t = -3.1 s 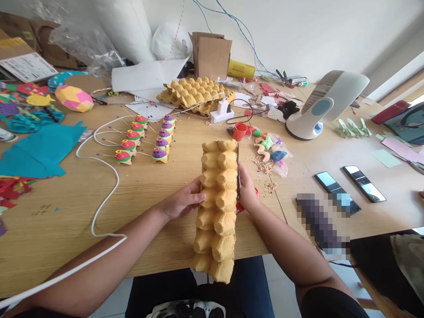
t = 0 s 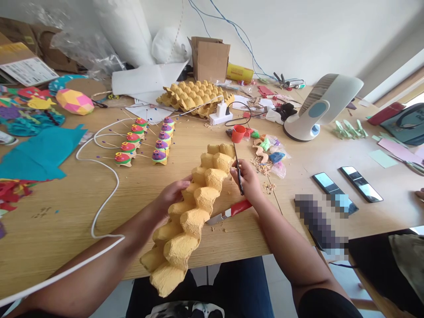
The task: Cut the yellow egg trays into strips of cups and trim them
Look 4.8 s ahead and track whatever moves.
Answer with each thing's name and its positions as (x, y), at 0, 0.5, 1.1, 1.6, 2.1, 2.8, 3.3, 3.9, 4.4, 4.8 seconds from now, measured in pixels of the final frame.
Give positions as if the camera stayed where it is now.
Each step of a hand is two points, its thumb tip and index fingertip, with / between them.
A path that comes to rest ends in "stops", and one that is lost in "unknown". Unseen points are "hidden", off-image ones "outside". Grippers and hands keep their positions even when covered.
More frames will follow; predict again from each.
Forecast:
yellow two-row egg tray strip: (193, 212) (199, 195) (199, 185) (202, 187) (199, 184) (195, 176) (197, 173) (199, 172) (200, 174) (197, 171)
black-handled scissors: (238, 170) (240, 168) (228, 176) (231, 175) (231, 175) (225, 180) (222, 181) (223, 179) (229, 175) (225, 174)
left hand: (189, 183)/(201, 171) (191, 175)/(199, 162) (192, 169)/(200, 163) (197, 179)/(202, 165) (190, 173)/(195, 158) (184, 167)/(187, 155) (186, 170)/(189, 154) (187, 170)/(190, 155) (187, 171)/(190, 156) (184, 169)/(187, 155)
right hand: (227, 169)/(232, 169) (229, 165)/(234, 168) (217, 185)/(221, 179) (218, 184)/(223, 175) (218, 181)/(224, 175) (217, 184)/(219, 175) (218, 185)/(218, 176) (219, 181)/(218, 175) stops

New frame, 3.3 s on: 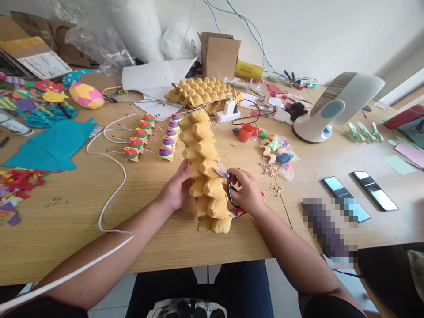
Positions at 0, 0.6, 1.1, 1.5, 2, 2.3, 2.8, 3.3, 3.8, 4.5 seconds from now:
yellow two-row egg tray strip: (203, 171) (206, 170) (206, 172) (204, 169) (199, 167) (199, 168) (201, 167) (207, 171) (206, 178) (208, 184)
black-handled scissors: (228, 180) (229, 178) (236, 175) (231, 174) (224, 186) (225, 186) (226, 186) (229, 183) (243, 172) (241, 173)
left hand: (192, 167)/(195, 151) (194, 168)/(197, 152) (194, 169)/(197, 153) (191, 166)/(194, 152) (187, 163)/(193, 152) (188, 164)/(195, 154) (189, 165)/(194, 154) (195, 169)/(199, 156) (195, 169)/(200, 157) (202, 180)/(203, 161)
right hand: (224, 184)/(224, 176) (225, 180)/(224, 174) (225, 178)/(230, 175) (224, 181)/(228, 173) (221, 195)/(218, 184) (221, 195)/(217, 184) (223, 195)/(219, 185) (221, 188)/(219, 182) (231, 176)/(233, 169) (230, 176)/(232, 171)

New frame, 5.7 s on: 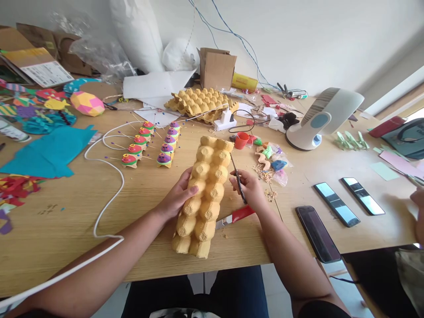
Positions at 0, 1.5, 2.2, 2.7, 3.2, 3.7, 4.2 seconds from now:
yellow two-row egg tray strip: (204, 195) (209, 189) (212, 189) (218, 193) (211, 189) (214, 182) (215, 196)
black-handled scissors: (237, 178) (234, 179) (238, 180) (247, 176) (244, 173) (235, 179) (232, 189)
left hand: (198, 186)/(201, 169) (200, 184)/(209, 171) (204, 187)/(210, 170) (203, 182)/(211, 169) (199, 180)/(205, 167) (197, 181)/(205, 172) (206, 183)/(202, 164)
right hand: (227, 178)/(230, 176) (223, 186)/(229, 179) (224, 189)/(230, 180) (232, 182)/(237, 175) (231, 177)/(235, 174) (220, 191)/(228, 179) (213, 203)/(215, 184)

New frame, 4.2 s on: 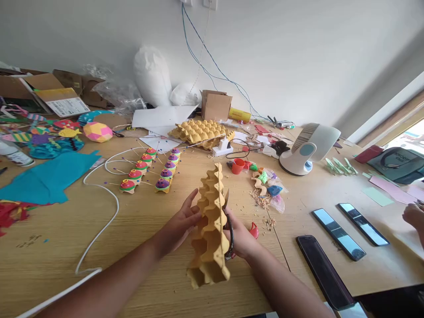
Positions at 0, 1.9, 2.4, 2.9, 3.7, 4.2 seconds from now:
yellow two-row egg tray strip: (211, 225) hidden hidden hidden (170, 194) (169, 197)
black-handled scissors: (227, 221) (278, 249) (276, 275) stops
right hand: (209, 233)/(211, 211) (281, 253)/(279, 246) (215, 286)/(201, 260) (215, 210)/(205, 208) (214, 201)/(218, 187) (211, 184)/(214, 176)

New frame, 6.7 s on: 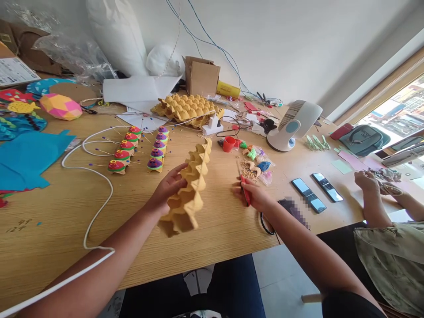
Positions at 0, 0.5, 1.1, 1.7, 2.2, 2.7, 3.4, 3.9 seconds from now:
yellow two-row egg tray strip: (189, 187) (208, 197) (208, 199) (209, 195) stops
red-handled knife: (244, 187) (239, 197) (227, 208) (224, 224) (224, 222) (221, 224) (224, 234) (225, 237)
left hand: (190, 181)/(188, 165) (203, 197)/(196, 180) (205, 219)/(204, 201) (208, 209)/(203, 199) (207, 211)/(206, 205) stops
right hand: (240, 183)/(237, 181) (240, 197)/(236, 189) (232, 224)/(225, 203) (232, 241)/(223, 218) (231, 244)/(224, 219) (230, 246)/(222, 219) (233, 259)/(226, 231) (234, 262)/(226, 232)

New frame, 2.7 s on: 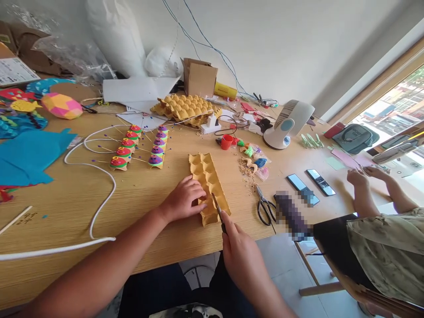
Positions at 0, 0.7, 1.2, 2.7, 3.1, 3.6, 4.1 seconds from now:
yellow two-row egg tray strip: (209, 187) (209, 186) (209, 187) (214, 178) (227, 205) (210, 200) (204, 191)
red-handled knife: (220, 215) (224, 224) (224, 227) (227, 229) (244, 256) (240, 248) (226, 227)
left hand: (207, 204)/(204, 200) (208, 202)/(205, 200) (207, 202)/(205, 200) (207, 198)/(211, 198) (213, 211)/(217, 217) (200, 207)/(205, 208) (198, 202)/(202, 200)
right hand: (229, 235)/(222, 211) (232, 246)/(225, 221) (233, 249)/(226, 222) (235, 251)/(228, 224) (251, 274)/(239, 245) (246, 265)/(236, 237) (230, 241)/(223, 219)

